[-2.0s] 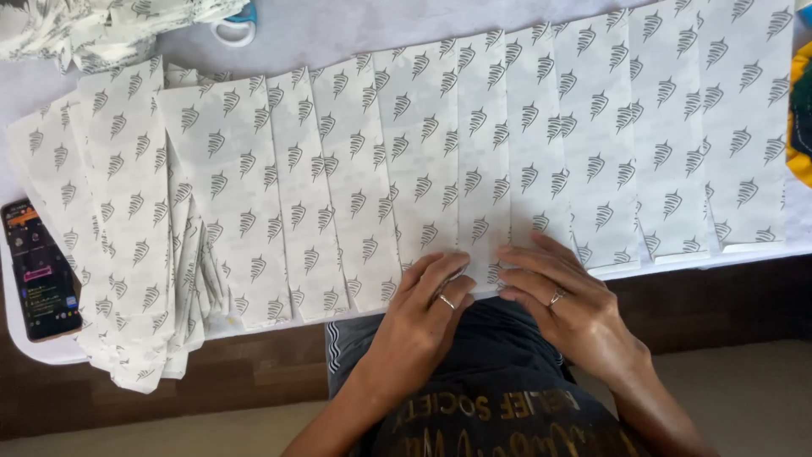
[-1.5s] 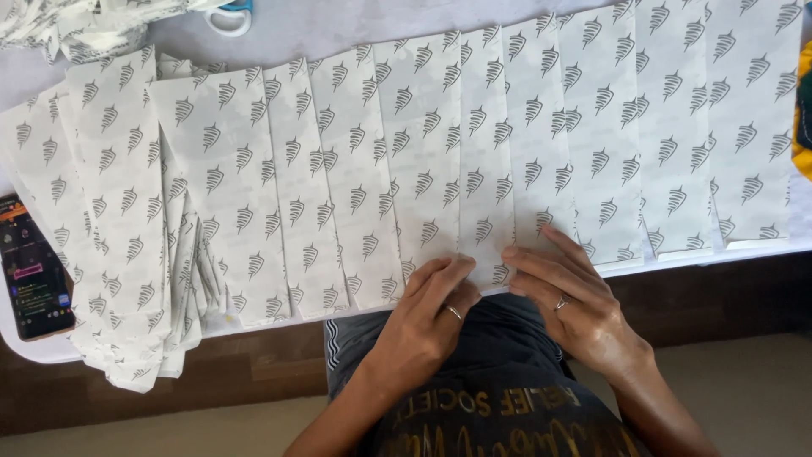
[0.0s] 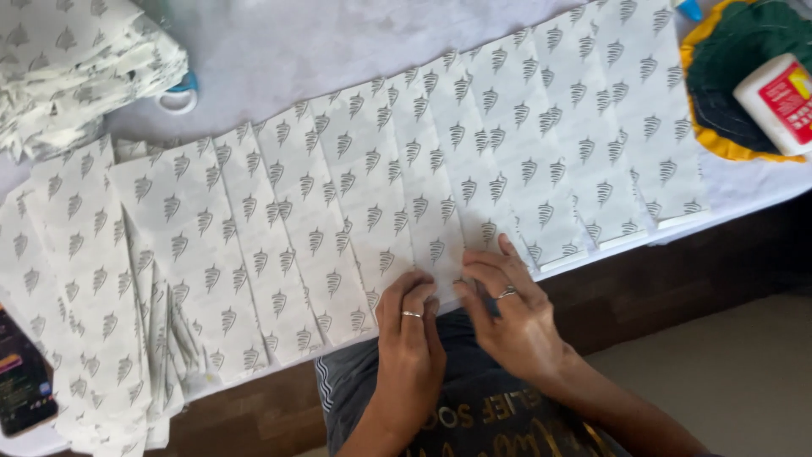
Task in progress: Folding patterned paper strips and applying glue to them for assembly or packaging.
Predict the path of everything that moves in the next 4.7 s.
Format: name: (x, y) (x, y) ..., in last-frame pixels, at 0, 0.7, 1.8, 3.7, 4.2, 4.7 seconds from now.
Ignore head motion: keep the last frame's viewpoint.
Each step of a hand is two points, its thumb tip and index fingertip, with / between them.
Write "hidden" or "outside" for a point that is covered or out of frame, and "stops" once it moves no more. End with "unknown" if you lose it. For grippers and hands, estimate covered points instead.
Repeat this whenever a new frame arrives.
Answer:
white glue bottle with red label: (779, 104) (779, 104) outside outside hidden hidden
green pot holder with yellow frill: (742, 76) (742, 76) (730, 99) (740, 65) (691, 108) hidden
left hand: (431, 303)/(435, 288) (575, 232)/(597, 206) (732, 124)/(722, 94) (743, 72)/(733, 82) (686, 129)/(680, 106) (332, 392)/(279, 422)
right hand: (459, 286)/(464, 271) (747, 160)/(754, 153) outside unknown

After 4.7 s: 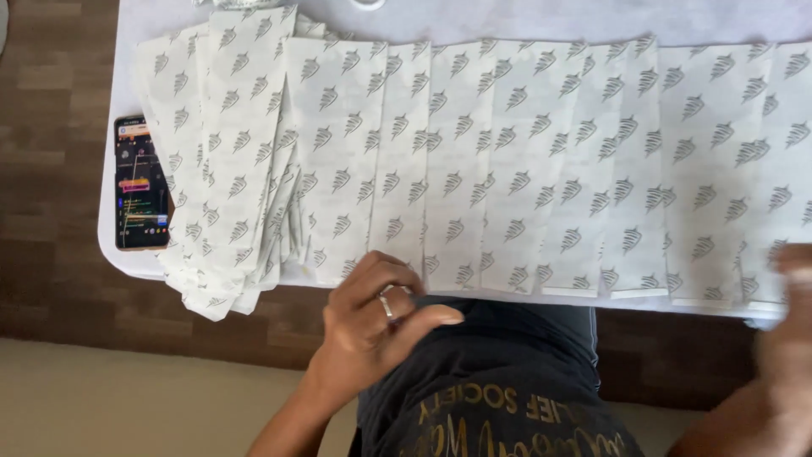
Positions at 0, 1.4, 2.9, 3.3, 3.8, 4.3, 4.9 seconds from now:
left hand: (458, 317)/(399, 323) (494, 291)/(487, 280) (500, 272)/(493, 279) (487, 271)/(490, 267) (493, 274)/(497, 265) (435, 293)/(433, 279) (425, 284)/(432, 276)
right hand: (806, 270)/(773, 260) (535, 293)/(528, 284) (532, 277)/(536, 278) (534, 270)/(541, 271) (518, 271)/(541, 265) (466, 299)/(467, 271) (474, 278)/(470, 277)

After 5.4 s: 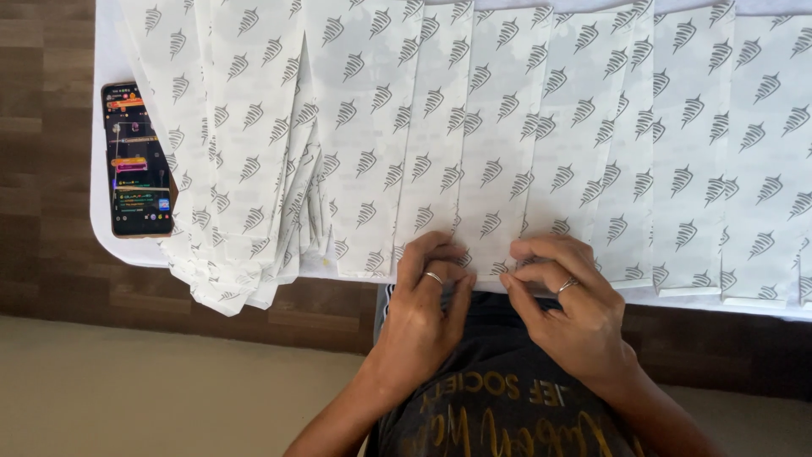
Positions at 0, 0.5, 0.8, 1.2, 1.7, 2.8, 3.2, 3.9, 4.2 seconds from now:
left hand: (470, 276)/(459, 277) (457, 271)/(461, 264) (466, 274)/(463, 264) (412, 291)/(408, 278) (393, 286)/(398, 276) (381, 265)/(384, 254) (397, 267)/(392, 257) (330, 275)/(328, 263) (331, 275)/(333, 270)
right hand: (505, 268)/(515, 279) (508, 266)/(504, 259) (507, 267)/(502, 258) (450, 288)/(452, 272) (444, 275)/(441, 280) (443, 259)/(440, 263) (433, 258)/(434, 250) (353, 277)/(353, 262) (359, 276)/(364, 272)

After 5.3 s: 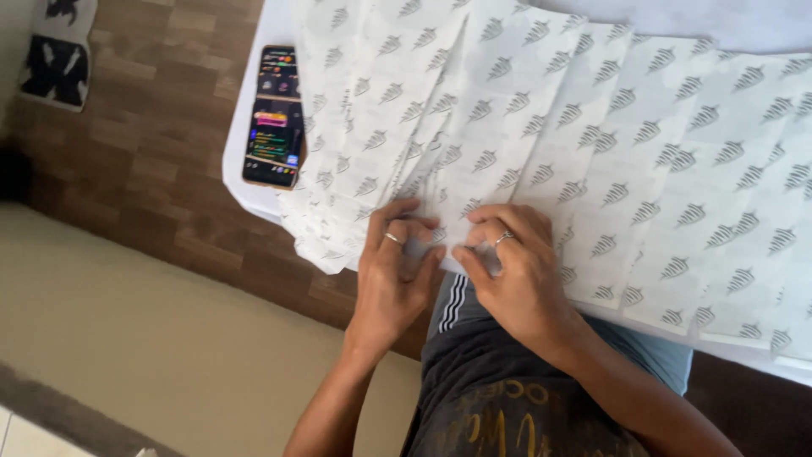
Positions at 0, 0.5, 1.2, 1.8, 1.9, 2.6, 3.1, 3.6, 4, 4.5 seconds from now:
left hand: (441, 248)/(426, 239) (440, 246)/(426, 238) (456, 257)/(433, 239) (445, 270)/(452, 254) (480, 273)/(490, 263) outside outside outside outside outside
right hand: (455, 243)/(473, 245) (472, 258)/(467, 253) (490, 304)/(466, 296) (548, 319)/(536, 308) (603, 318)/(596, 288) outside outside outside outside outside

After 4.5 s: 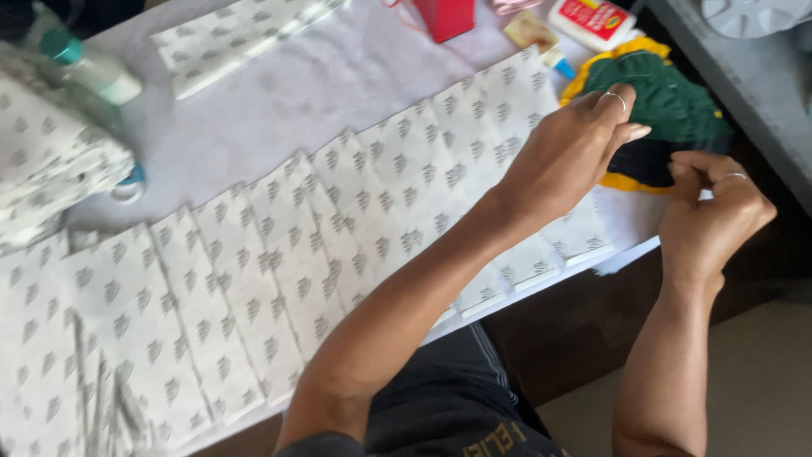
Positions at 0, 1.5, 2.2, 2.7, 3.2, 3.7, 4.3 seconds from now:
batch of folded patterned paper sleeves: (345, 251) (288, 284) (288, 301) (236, 301) (254, 285) (294, 286) (346, 302)
left hand: (639, 125)/(611, 132) (224, 328)/(173, 320) (271, 330)/(242, 308) (190, 305)/(239, 252) (210, 316)/(253, 246) (267, 307)/(275, 281) (276, 337)/(223, 304)
right hand: (688, 171)/(678, 158) (393, 272)/(380, 244) (287, 336)/(282, 285) (302, 307)/(285, 300) (318, 300)/(302, 294) (356, 350)/(406, 262) (470, 260)/(476, 250)

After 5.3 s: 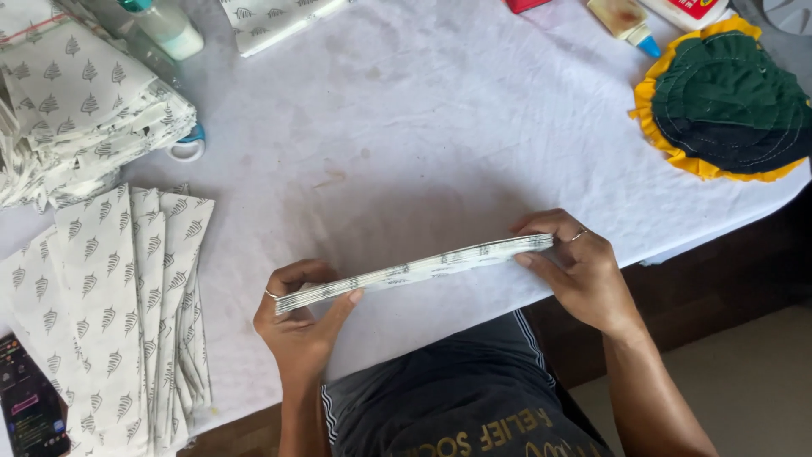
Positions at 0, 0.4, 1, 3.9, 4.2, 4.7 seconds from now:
batch of folded patterned paper sleeves: (416, 270) (422, 282) outside hidden hidden hidden
fanned pile of patterned paper sleeves: (108, 317) (108, 317) (108, 317) (109, 317) (142, 322) (145, 327)
single patterned paper sleeve: hidden hidden hidden hidden (253, 224) (356, 203)
left hand: (359, 289)/(327, 273) (357, 301)/(338, 284) outside (195, 335)/(128, 324) (277, 335)/(244, 285) (430, 296)/(430, 272)
right hand: (520, 256)/(518, 234) (539, 266)/(546, 256) (559, 447)/(565, 451) unknown

